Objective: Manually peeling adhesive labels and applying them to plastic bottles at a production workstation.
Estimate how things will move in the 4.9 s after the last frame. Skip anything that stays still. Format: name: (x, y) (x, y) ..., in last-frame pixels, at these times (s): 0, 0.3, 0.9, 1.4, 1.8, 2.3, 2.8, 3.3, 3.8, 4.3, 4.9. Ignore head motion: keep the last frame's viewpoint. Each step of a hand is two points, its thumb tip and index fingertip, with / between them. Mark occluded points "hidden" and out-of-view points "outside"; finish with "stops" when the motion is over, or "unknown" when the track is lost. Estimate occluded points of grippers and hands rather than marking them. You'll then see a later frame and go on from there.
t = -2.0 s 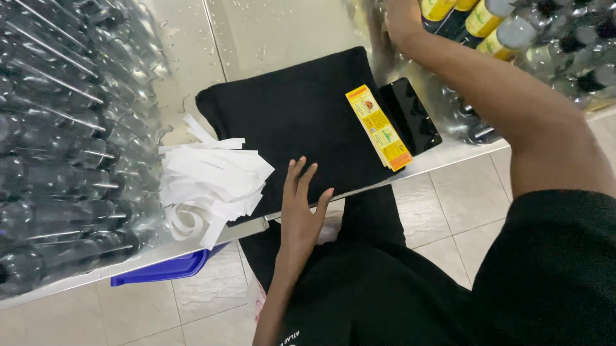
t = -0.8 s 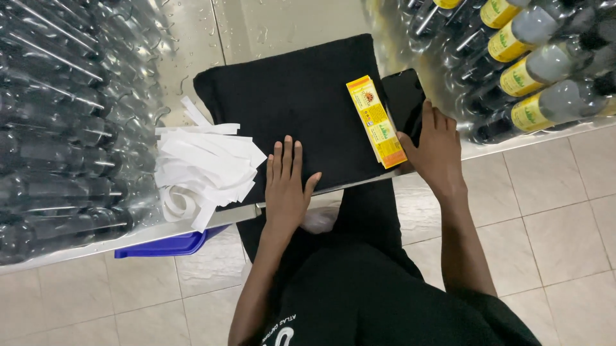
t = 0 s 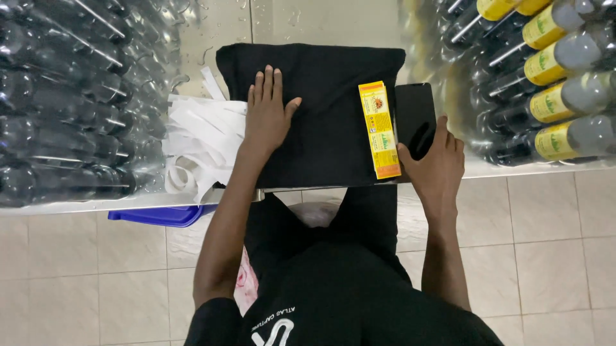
clear plastic bottle with black cap: hidden hidden hidden hidden hidden (260, 48) (304, 125) (303, 114) (310, 112) stops
left hand: (300, 100)/(279, 74) (291, 98)/(263, 67) (247, 140)/(238, 116) (244, 209)/(238, 196) (186, 190)/(180, 179) (233, 196)/(239, 181) (291, 130)/(292, 116) (297, 130)/(293, 113) (307, 134)/(297, 111) (304, 134)/(291, 111) (297, 134)/(291, 113)
right hand: (399, 147)/(442, 119) (401, 147)/(442, 116) (403, 145)/(444, 112) (206, 22)/outside (156, 4)/outside (259, 71)/(263, 32) (301, 133)/(312, 113) (303, 123)/(321, 101) (319, 122)/(328, 103) (325, 126)/(335, 106) (369, 145)/(371, 135)

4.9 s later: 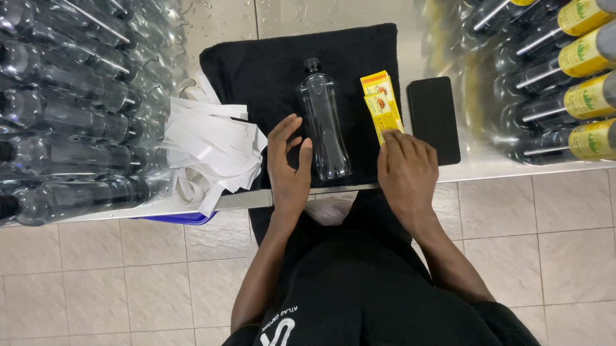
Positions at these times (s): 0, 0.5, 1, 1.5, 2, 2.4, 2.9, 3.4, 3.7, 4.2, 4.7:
yellow adhesive label: (388, 125) (401, 156) (401, 167) (415, 193) (415, 196) (357, 176) (374, 188) (381, 178) (406, 200) (374, 208) (414, 165)
white label backing paper: hidden (401, 154) (398, 164) (410, 189) (410, 190) (357, 173) (371, 183) (378, 171) (389, 201) (359, 194) (197, 134)
left hand: (307, 141)/(301, 119) (369, 144)/(366, 124) (388, 158)/(383, 142) (409, 177)/(413, 162) (394, 175)/(400, 161) (339, 153)/(317, 124) (385, 186)/(369, 148) (343, 218)/(359, 188) (403, 253)/(394, 202) (331, 194)/(344, 190) (153, 126)/(158, 128)
right hand: (384, 146)/(385, 136) (422, 155)/(422, 143) (384, 167)/(397, 144) (411, 172)/(419, 161) (445, 172)/(438, 169) (476, 186)/(448, 193) (405, 181)/(398, 172) (426, 183)/(422, 176) (393, 215)/(398, 208) (381, 219)/(382, 211) (462, 170)/(455, 176)

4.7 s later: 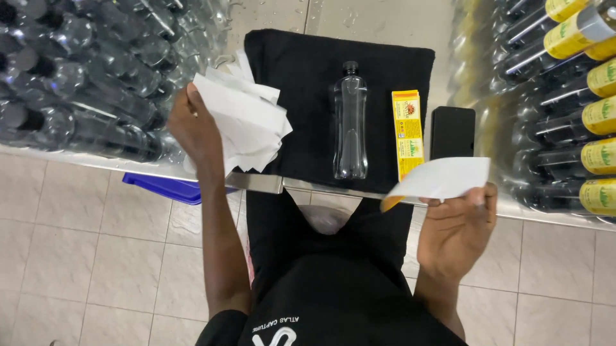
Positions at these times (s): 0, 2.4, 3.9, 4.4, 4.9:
yellow adhesive label: (438, 179) (382, 163) (361, 104) stops
white label backing paper: (229, 108) (242, 102) stops
left hand: (192, 87)/(195, 92) (350, 171)/(340, 156) (338, 98)/(330, 99) stops

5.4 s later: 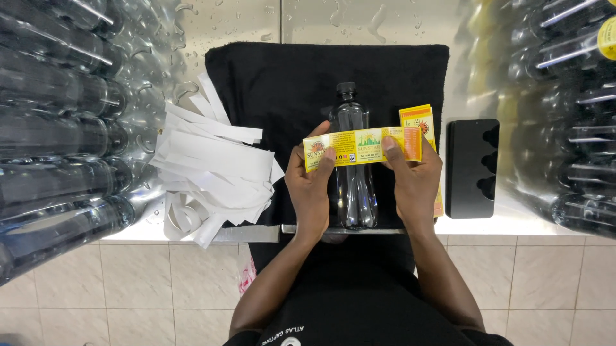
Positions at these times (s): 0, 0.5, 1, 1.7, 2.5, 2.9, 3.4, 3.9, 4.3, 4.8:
clear plastic bottle with black cap: (353, 161) (351, 159) (367, 180) (445, 218) (392, 243) (390, 279) (400, 256) (396, 240) (398, 244) (405, 254)
yellow adhesive label: (363, 147) (356, 146) (369, 166) (437, 218) (392, 250) (391, 277) (401, 256) (396, 242) (404, 247) (403, 254)
left hand: (336, 151)/(325, 151) (337, 151)/(328, 149) (351, 177)/(335, 174) (431, 293)/(434, 283) (339, 258)/(380, 214) (327, 305)/(375, 211) (426, 294)/(351, 191) (449, 306)/(390, 177) (449, 297)/(411, 184) (454, 308)/(423, 193)
right hand: (386, 142)/(389, 135) (369, 144)/(381, 146) (391, 196)/(387, 160) (393, 226)/(401, 190) (379, 227)/(424, 217) (383, 257)/(418, 234) (370, 284)/(404, 227) (389, 257)/(383, 229) (385, 267)/(393, 223) (384, 272)/(419, 226)

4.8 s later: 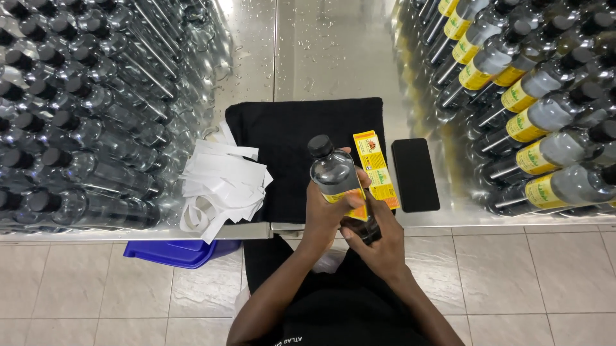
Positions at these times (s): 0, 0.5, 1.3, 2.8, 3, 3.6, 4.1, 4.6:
clear plastic bottle with black cap: (344, 192) (345, 190) (351, 191) (480, 144) (484, 123) (488, 101) (488, 97) hidden
yellow adhesive label: (346, 200) (345, 197) (351, 193) (479, 144) (480, 125) (484, 103) (484, 100) hidden
left hand: (366, 204)/(348, 150) (369, 192)/(354, 153) (386, 197)/(371, 171) (363, 219)/(346, 177) (293, 222)/(277, 208) (274, 222)/(266, 210) (281, 226)/(276, 216) (247, 236)/(243, 224)
right hand: (342, 229)/(364, 193) (343, 226)/(370, 194) (351, 223)/(380, 195) (454, 156)/(485, 150) (454, 139)/(487, 133) (458, 127)/(471, 138) (459, 117)/(471, 144) (359, 117)/(379, 115)

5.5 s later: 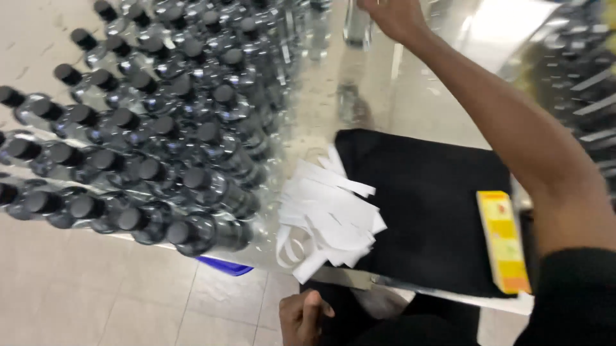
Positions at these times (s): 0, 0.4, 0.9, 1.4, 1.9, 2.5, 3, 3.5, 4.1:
clear plastic bottle with black cap: (359, 17) (487, 204) (510, 263) (503, 259) (516, 255) stops
yellow adhesive label: hidden hidden hidden hidden hidden (516, 241) (538, 274) (568, 302) (554, 324)
left hand: (316, 294)/(331, 320) outside (459, 270)/(443, 248) (453, 252)/(423, 224) (471, 254)/(444, 223) (461, 263)/(447, 237) (526, 282)/(507, 243) (543, 297)/(533, 281) (547, 305)/(555, 294)
right hand: (371, 5)/outside (455, 187)/(464, 180) (452, 237)/(464, 203) (456, 260)/(448, 227) (472, 258)/(469, 228) (503, 269)/(511, 254) (572, 293)/(568, 282) (550, 302)/(572, 284) (547, 304)/(549, 289)

